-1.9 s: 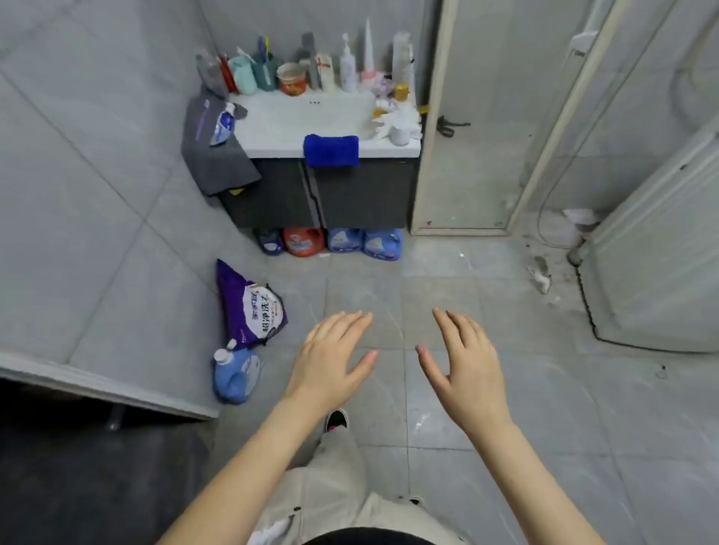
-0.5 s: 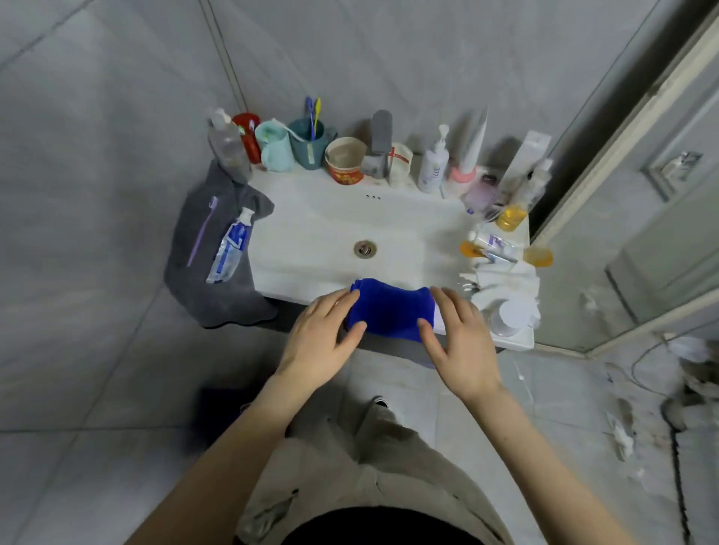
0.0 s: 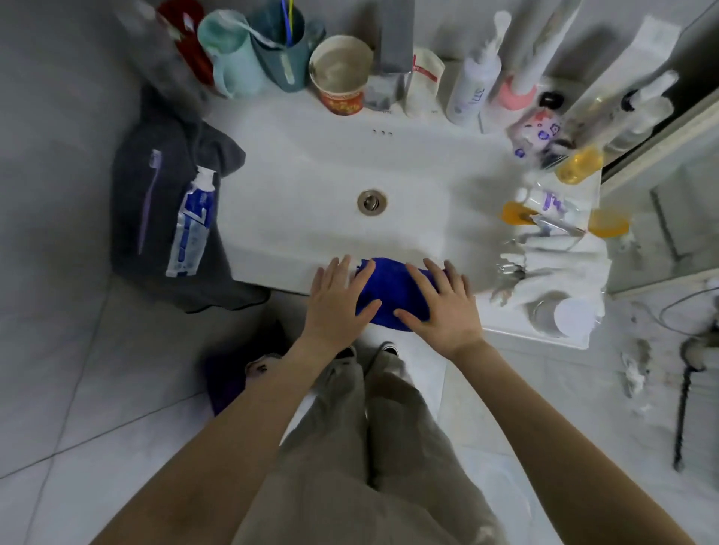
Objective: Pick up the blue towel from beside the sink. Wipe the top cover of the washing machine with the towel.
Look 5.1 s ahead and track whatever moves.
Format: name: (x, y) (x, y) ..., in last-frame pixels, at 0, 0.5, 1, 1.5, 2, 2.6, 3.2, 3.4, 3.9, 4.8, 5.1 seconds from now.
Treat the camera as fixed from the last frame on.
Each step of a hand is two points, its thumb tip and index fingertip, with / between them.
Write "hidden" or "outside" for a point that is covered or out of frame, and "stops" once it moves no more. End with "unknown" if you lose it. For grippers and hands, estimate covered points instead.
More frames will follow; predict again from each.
blue towel: (391, 292) (395, 289) (388, 292) (420, 298) (483, 534) outside outside outside outside outside outside
left hand: (378, 296)/(365, 264) (375, 289)/(378, 265) (370, 283)/(376, 263) (370, 292)/(370, 250) (374, 521)/(401, 450) outside outside outside outside outside outside
right hand: (399, 307)/(412, 265) (397, 306)/(412, 277) (403, 314)/(408, 285) (430, 334)/(441, 296) outside outside outside outside outside outside outside

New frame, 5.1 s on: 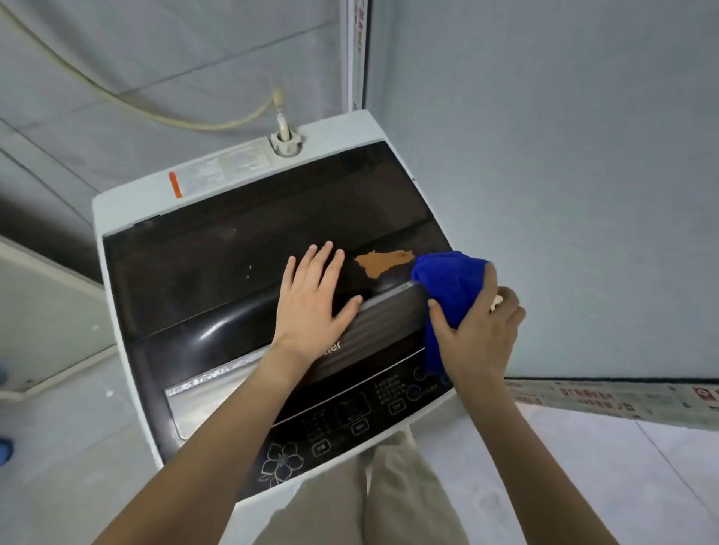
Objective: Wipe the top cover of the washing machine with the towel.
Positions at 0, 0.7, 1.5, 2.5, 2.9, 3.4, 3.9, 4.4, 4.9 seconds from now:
blue towel: (451, 294) (445, 272) (389, 242) (343, 197) (361, 183) (347, 186) (344, 190) (402, 259) (388, 260)
left hand: (356, 294)/(338, 254) (324, 290)/(305, 259) (317, 293)/(303, 260) (298, 278)/(283, 244) (298, 276)/(282, 242) (298, 279)/(281, 244) (295, 279)/(277, 246) (293, 279)/(277, 246) (236, 336)/(222, 300)
right hand: (437, 300)/(486, 274) (444, 270)/(449, 258) (382, 241)/(388, 233) (332, 192)/(341, 186) (356, 175)/(366, 169) (340, 178)/(349, 171) (336, 185)/(345, 176) (410, 277)/(390, 260) (400, 276)/(377, 261)

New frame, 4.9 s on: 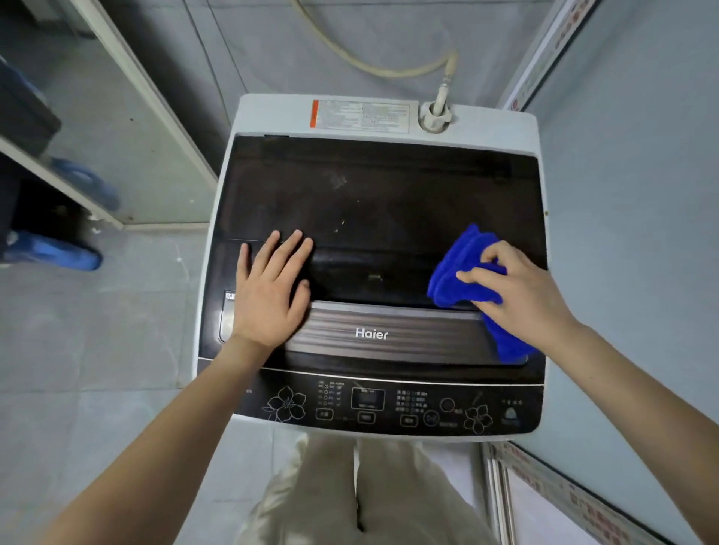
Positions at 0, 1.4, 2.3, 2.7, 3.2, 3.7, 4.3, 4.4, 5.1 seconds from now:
blue towel: (474, 283) (314, 231) (354, 195) (414, 191) (381, 211) (269, 212) (233, 189) (232, 165) (233, 230)
left hand: (301, 279)/(305, 240) (259, 249)/(267, 214) (252, 249)/(263, 215) (243, 255)/(229, 216) (242, 255)/(227, 214) (227, 256)/(212, 223) (209, 260)/(211, 224) (210, 261)/(211, 225) (209, 296)/(211, 266)
right hand: (477, 304)/(463, 278) (300, 230)/(313, 216) (346, 186)/(364, 167) (405, 177)/(425, 164) (368, 201)/(381, 182) (254, 207)/(255, 180) (214, 182)/(215, 157) (213, 157)/(220, 138) (219, 230)/(222, 202)

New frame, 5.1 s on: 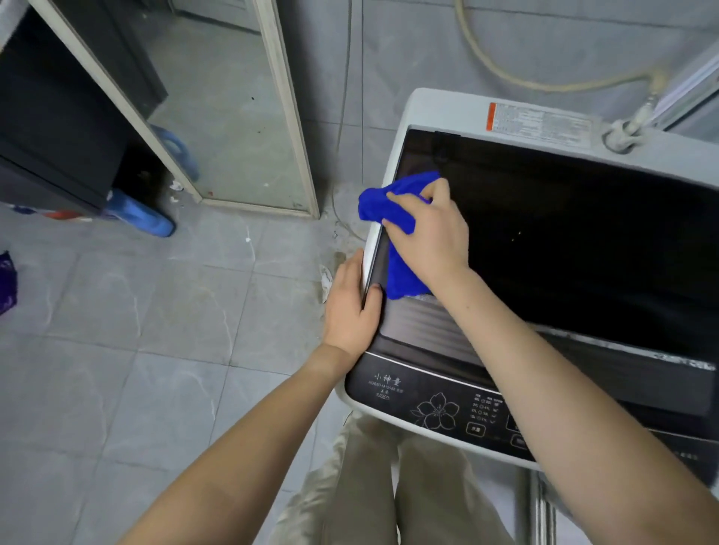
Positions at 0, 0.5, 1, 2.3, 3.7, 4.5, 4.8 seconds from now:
blue towel: (402, 222) (562, 273) (413, 217) (435, 361) (399, 350) (487, 360) (678, 422)
left hand: (371, 286)/(371, 255) (378, 286)/(368, 253) (386, 286)/(363, 252) (348, 334)/(353, 294) (362, 381)/(345, 332) (400, 349)/(404, 306) (405, 352)/(400, 307)
right hand: (391, 220)/(396, 193) (545, 271)/(558, 244) (397, 212)/(392, 189) (421, 373)/(425, 339) (385, 352)/(396, 318) (478, 364)/(494, 332) (683, 418)/(707, 406)

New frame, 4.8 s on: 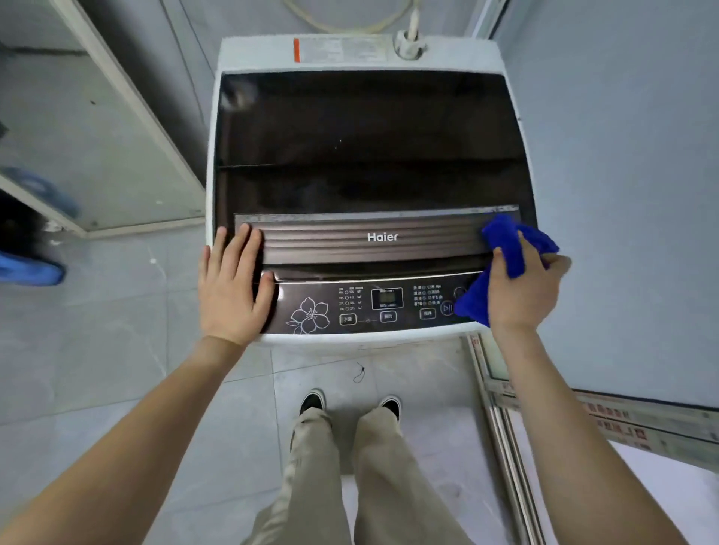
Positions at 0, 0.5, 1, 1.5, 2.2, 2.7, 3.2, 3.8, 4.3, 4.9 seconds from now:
blue towel: (503, 258) (507, 288) (516, 216) (500, 190) (449, 264) (372, 289) (371, 313) (249, 304) (227, 306) (248, 308)
left hand: (264, 270)/(252, 233) (443, 264)/(447, 233) (444, 265)/(448, 232) (444, 266)/(448, 233) (401, 279)/(402, 245) (325, 299)/(329, 259) (254, 283)/(262, 279) (226, 298)/(207, 248) (204, 300)/(203, 252) (217, 303)/(206, 263)
right hand: (503, 252)/(519, 238) (497, 286)/(515, 261) (513, 210)/(523, 187) (495, 181)/(504, 160) (440, 272)/(446, 237) (360, 301)/(375, 266) (355, 311)/(378, 286) (236, 317)/(248, 279) (219, 323)/(220, 281) (242, 318)/(240, 280)

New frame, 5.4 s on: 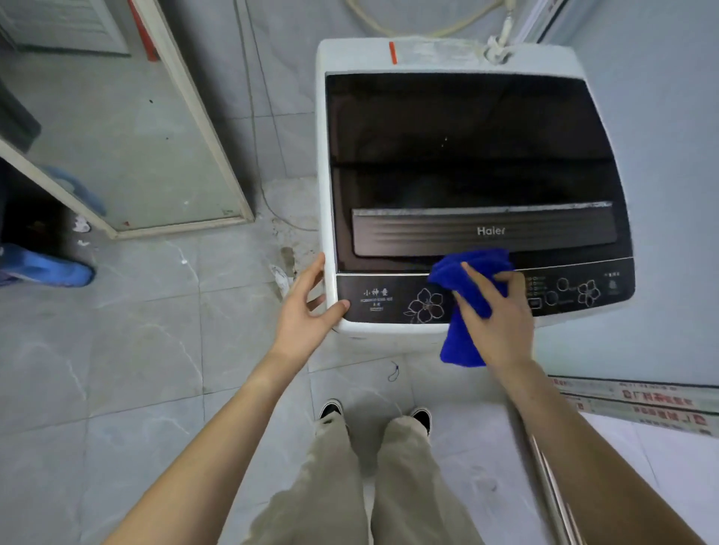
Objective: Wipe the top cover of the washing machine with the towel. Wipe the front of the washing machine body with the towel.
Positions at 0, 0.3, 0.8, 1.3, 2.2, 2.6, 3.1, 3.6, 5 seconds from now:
blue towel: (472, 294) (528, 270) (628, 260) (582, 291) (588, 320) (550, 340) (535, 338) (536, 327) (520, 329)
left hand: (345, 303)/(325, 257) (406, 301)/(394, 261) (458, 292)/(438, 255) (491, 308)/(481, 270) (488, 328)/(493, 316) (462, 334)/(472, 324) (451, 338)/(456, 325) (450, 340)/(456, 326) (419, 345)/(402, 322)
right hand: (460, 299)/(469, 265) (520, 265)/(542, 243) (624, 250)/(633, 232) (571, 288)/(590, 261) (587, 314)/(618, 304) (549, 340)/(572, 328) (529, 337)/(553, 325) (525, 326)/(546, 321) (513, 329)/(520, 320)

